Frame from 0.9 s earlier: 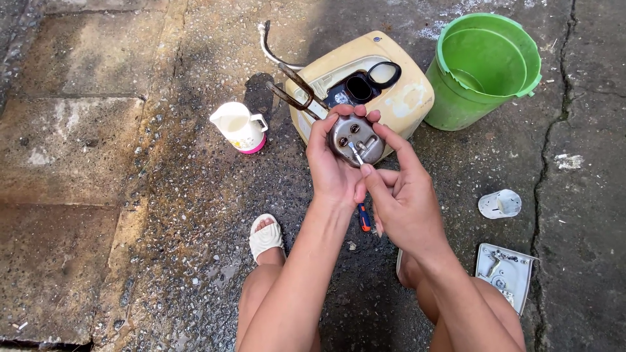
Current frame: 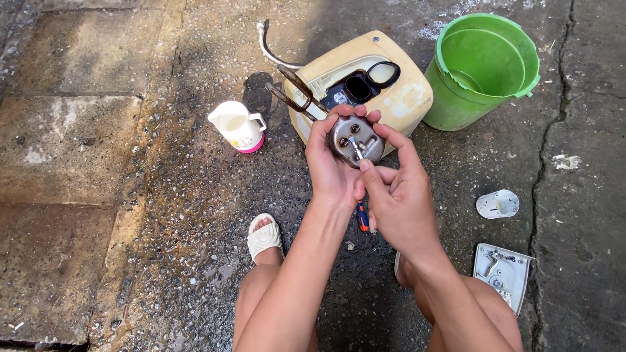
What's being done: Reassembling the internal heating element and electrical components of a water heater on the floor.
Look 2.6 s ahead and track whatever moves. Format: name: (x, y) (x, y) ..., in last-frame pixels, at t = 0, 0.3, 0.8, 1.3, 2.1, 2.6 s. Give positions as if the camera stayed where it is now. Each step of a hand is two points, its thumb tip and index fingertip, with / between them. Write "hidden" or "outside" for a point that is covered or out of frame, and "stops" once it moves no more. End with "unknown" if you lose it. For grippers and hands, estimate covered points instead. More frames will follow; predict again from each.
metal heating element with oval flange: (352, 139) (350, 142) (346, 148) (348, 149) stops
thin silver metal tool: (357, 151) (360, 151) (366, 157) (370, 155) stops
left hand: (333, 118)/(345, 111) (335, 116)/(348, 110) (335, 106)/(363, 117) (335, 110)/(362, 118) (341, 115)/(364, 124) (342, 116)/(364, 124)
right hand: (368, 166)/(378, 126) (374, 162)/(374, 130) (379, 169)/(371, 128) (382, 170)/(370, 135) (382, 173)/(369, 144) (382, 174)/(369, 145)

